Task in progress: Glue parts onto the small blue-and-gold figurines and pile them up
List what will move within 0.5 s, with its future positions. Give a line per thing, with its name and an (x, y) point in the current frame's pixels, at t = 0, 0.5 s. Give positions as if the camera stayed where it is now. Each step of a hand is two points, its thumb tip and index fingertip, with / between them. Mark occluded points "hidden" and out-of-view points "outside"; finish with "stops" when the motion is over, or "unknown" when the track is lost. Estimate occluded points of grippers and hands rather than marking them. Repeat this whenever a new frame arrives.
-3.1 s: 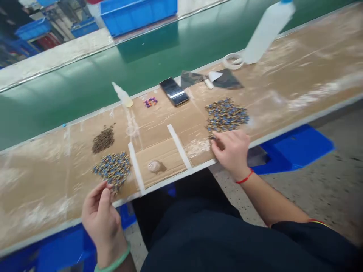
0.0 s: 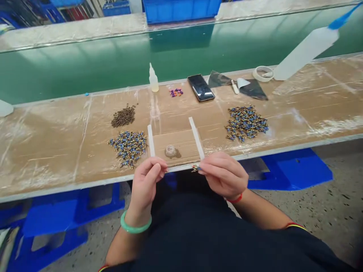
small blue-and-gold figurine: (197, 168) (188, 157)
left hand: (163, 162)/(166, 169) (112, 164)/(115, 166)
right hand: (201, 168)/(197, 168) (190, 154)/(188, 157)

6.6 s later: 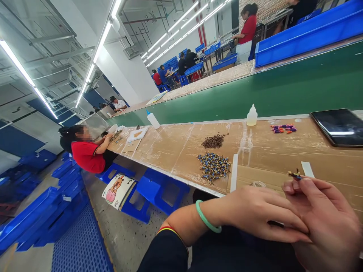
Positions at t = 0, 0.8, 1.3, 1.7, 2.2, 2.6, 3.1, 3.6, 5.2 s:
small blue-and-gold figurine: (296, 176) (290, 168) (279, 167) (263, 164) (264, 169) (264, 174) (265, 179) hidden hidden
tiny brown hat piece: hidden (273, 199) (262, 192) hidden hidden hidden hidden hidden hidden
left hand: (311, 237)/(296, 238) (280, 200)/(266, 205) (265, 189)/(255, 197) (273, 197)/(264, 197) (294, 221)/(278, 214) (294, 216)/(280, 213) (285, 220)/(269, 216) (285, 222)/(283, 221) (305, 231)/(292, 225)
right hand: (291, 178)/(299, 185) (298, 170)/(291, 176) (285, 168)/(280, 171) (268, 164)/(263, 166) unknown

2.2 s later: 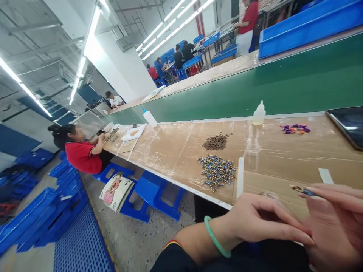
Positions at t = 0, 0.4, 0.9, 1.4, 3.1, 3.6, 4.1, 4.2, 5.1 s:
small blue-and-gold figurine: (289, 190) (290, 195) (290, 201) hidden hidden (311, 188) (295, 184) (296, 185) (291, 185)
left hand: (325, 253)/(300, 239) (338, 261)/(307, 243) (323, 263)/(295, 248) (315, 256)/(310, 252) (337, 264)/(318, 252) (355, 267)/(320, 247) (321, 246)/(314, 247) (324, 249)/(315, 248) (311, 240)/(308, 242)

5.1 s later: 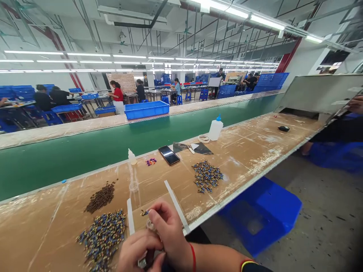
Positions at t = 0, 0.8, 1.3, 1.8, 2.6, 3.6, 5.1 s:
small blue-and-gold figurine: (145, 212) (141, 225) (142, 227) (157, 224) (156, 224) stops
tiny brown hat piece: hidden (127, 242) (127, 246) (134, 249) (131, 250) (140, 264) (142, 265)
left hand: (163, 248)/(162, 252) (119, 243)/(130, 248) (123, 245)/(127, 253) (134, 247)/(135, 255) (132, 245)/(131, 256) (141, 265)/(139, 267) (143, 266)/(141, 271)
right hand: (148, 209)/(147, 217) (143, 225)/(139, 225) (147, 225)/(142, 227) (160, 224)/(156, 228) (157, 223)/(157, 228) (153, 225)/(158, 228) (154, 225)/(158, 228)

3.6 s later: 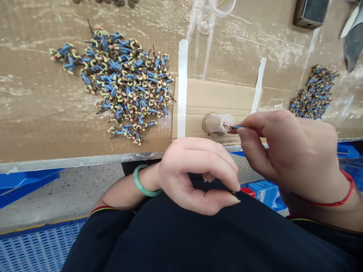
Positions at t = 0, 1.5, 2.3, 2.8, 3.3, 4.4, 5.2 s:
small blue-and-gold figurine: (234, 127) (231, 127) (265, 138) hidden hidden hidden hidden
tiny brown hat piece: (235, 193) (236, 193) (235, 175) hidden hidden hidden hidden
left hand: (252, 205)/(233, 196) (247, 202)/(231, 198) (249, 189)/(231, 179) unknown
right hand: (242, 129)/(243, 137) (239, 129)/(243, 137) (266, 134)/(264, 139) unknown

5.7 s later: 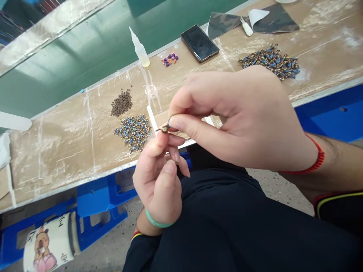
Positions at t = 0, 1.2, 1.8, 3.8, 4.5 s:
small blue-and-gold figurine: (165, 127) (171, 127) (171, 129) (180, 125) hidden
left hand: (174, 161)/(172, 136) (173, 151)/(174, 136) (176, 153)/(172, 135) (181, 142)/(170, 133) unknown
right hand: (176, 113)/(180, 126) (174, 116)/(179, 139) (177, 118)/(187, 138) (201, 111)/(195, 129) unknown

